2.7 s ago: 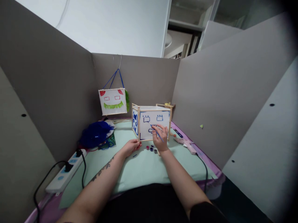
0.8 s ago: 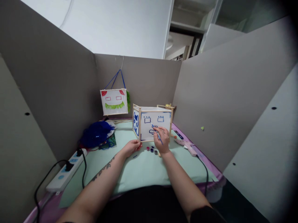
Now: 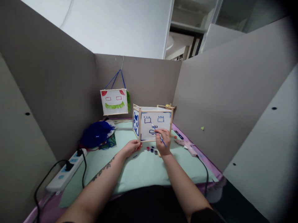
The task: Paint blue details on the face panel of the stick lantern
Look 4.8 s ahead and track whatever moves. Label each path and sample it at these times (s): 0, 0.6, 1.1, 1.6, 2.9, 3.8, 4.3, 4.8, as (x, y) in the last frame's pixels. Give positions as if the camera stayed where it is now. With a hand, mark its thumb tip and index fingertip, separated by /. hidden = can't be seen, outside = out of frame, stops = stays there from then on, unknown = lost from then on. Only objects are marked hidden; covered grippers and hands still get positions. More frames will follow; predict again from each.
thin blue paintbrush: (158, 134) (157, 134) (157, 133) (159, 133) (158, 124) (162, 123) stops
right hand: (158, 134)/(155, 131) (156, 134)/(152, 132) (156, 132)/(153, 130) (159, 133)/(156, 130) (156, 124)/(153, 123) (160, 122)/(157, 121) (162, 122)/(158, 122) (166, 123)/(162, 123)

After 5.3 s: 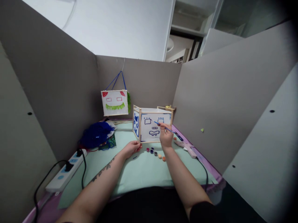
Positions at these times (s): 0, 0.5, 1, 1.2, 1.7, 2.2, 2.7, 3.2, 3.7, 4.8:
thin blue paintbrush: (162, 126) (161, 128) (171, 133) (173, 136) (166, 144) (161, 146) stops
right hand: (162, 126)/(159, 124) (161, 127)/(158, 126) (170, 130)/(165, 129) (174, 135)/(167, 133) (164, 143)/(162, 146) (158, 146)/(156, 148) (157, 146)/(156, 149) (157, 146)/(155, 148) (157, 145)/(156, 148) (160, 146)/(157, 148)

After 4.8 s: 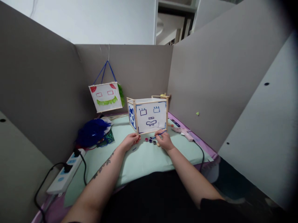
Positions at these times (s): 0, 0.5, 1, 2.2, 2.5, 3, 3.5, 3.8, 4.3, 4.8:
thin blue paintbrush: (159, 135) (158, 134) (158, 134) (159, 134) (159, 133) (158, 134) (172, 123) (167, 119) (166, 120) (165, 120)
right hand: (157, 135)/(155, 137) (155, 134)/(155, 135) (155, 133)/(155, 135) (157, 131)/(156, 134) (156, 132)/(156, 135) (155, 133)/(155, 137) (169, 123)/(166, 120) (165, 118)/(163, 116) (163, 118)/(161, 116) (162, 118)/(160, 116)

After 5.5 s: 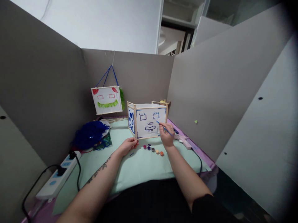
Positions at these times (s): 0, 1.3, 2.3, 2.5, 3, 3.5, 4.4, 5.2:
thin blue paintbrush: (164, 128) (167, 125) (166, 123) (168, 123) (168, 124) (170, 126) (169, 123) (170, 122)
right hand: (161, 126)/(159, 124) (165, 124)/(162, 122) (165, 122)/(162, 121) (166, 122)/(164, 120) (166, 123)/(164, 122) (171, 126)/(167, 125) (168, 123)/(165, 122) (168, 121)/(166, 120)

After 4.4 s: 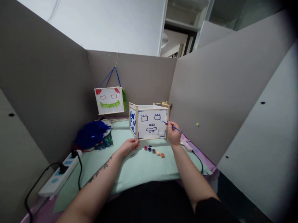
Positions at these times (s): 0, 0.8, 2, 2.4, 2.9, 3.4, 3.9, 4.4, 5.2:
thin blue paintbrush: (171, 125) (171, 124) (171, 129) (168, 137) (160, 144) (157, 145) (157, 144) (163, 143) (170, 130)
right hand: (169, 124)/(167, 124) (170, 123)/(167, 122) (170, 128)/(167, 126) (164, 135)/(163, 134) (158, 143)/(157, 147) (155, 145)/(153, 147) (155, 145)/(154, 147) (161, 141)/(159, 144) (167, 129)/(166, 124)

